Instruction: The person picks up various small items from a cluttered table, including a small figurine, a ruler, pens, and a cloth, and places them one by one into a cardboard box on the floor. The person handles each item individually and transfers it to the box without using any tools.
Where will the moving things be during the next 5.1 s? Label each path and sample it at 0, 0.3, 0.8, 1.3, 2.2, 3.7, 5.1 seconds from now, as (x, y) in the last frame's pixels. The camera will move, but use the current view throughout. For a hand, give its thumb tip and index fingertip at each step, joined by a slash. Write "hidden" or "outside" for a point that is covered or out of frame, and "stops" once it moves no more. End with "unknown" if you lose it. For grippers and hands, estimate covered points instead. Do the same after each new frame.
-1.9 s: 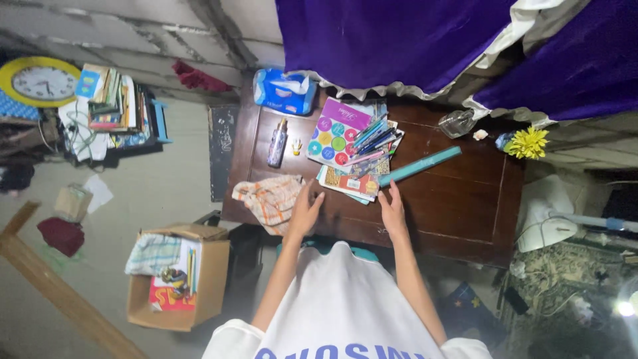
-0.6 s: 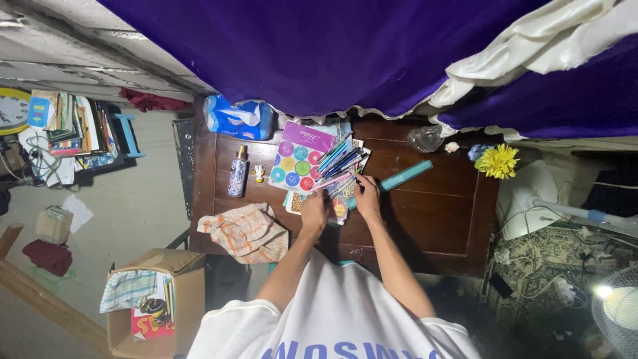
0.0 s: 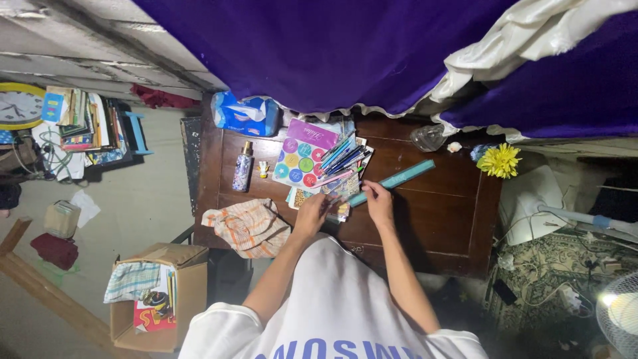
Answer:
light gray-blue pen: (347, 196) (344, 212) (334, 237) (333, 257) (265, 305) (150, 349) (174, 300)
left hand: (327, 208)/(328, 199) (320, 225)/(325, 217) (306, 263)/(302, 253) (303, 289)/(303, 282) outside outside (149, 333)/(140, 335)
right hand: (366, 186)/(366, 180) (365, 209)/(364, 205) (349, 241)/(349, 241) (351, 269)/(349, 268) (266, 327)/(271, 321) outside (146, 318)/(139, 303)

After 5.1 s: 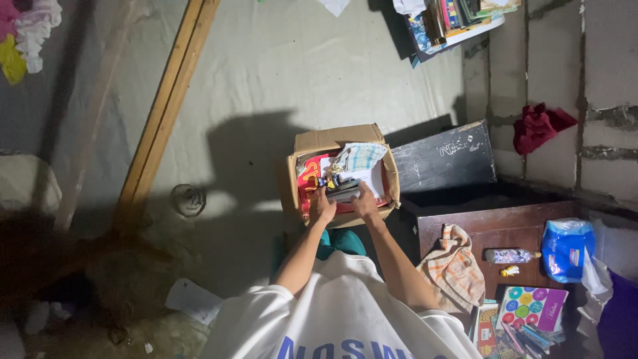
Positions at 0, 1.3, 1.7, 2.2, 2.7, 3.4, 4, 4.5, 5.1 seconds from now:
left hand: (334, 200)/(323, 184) (415, 294)/(430, 255) outside/(461, 328) outside outside outside outside outside outside
right hand: (352, 196)/(361, 179) (445, 324)/(469, 324) outside outside outside outside outside outside outside

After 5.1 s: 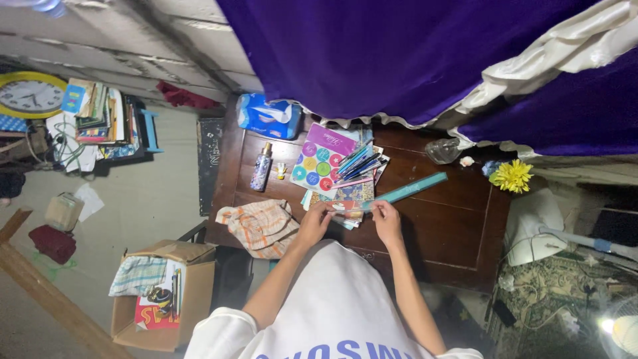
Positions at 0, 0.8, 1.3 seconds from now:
pale whitish pen: (351, 209) (288, 239) (293, 251)
left hand: (332, 214)/(331, 210) (261, 240)/(264, 236) (264, 263)/(265, 257)
right hand: (373, 206)/(371, 205) (306, 242)/(305, 238) (310, 254)/(309, 250)

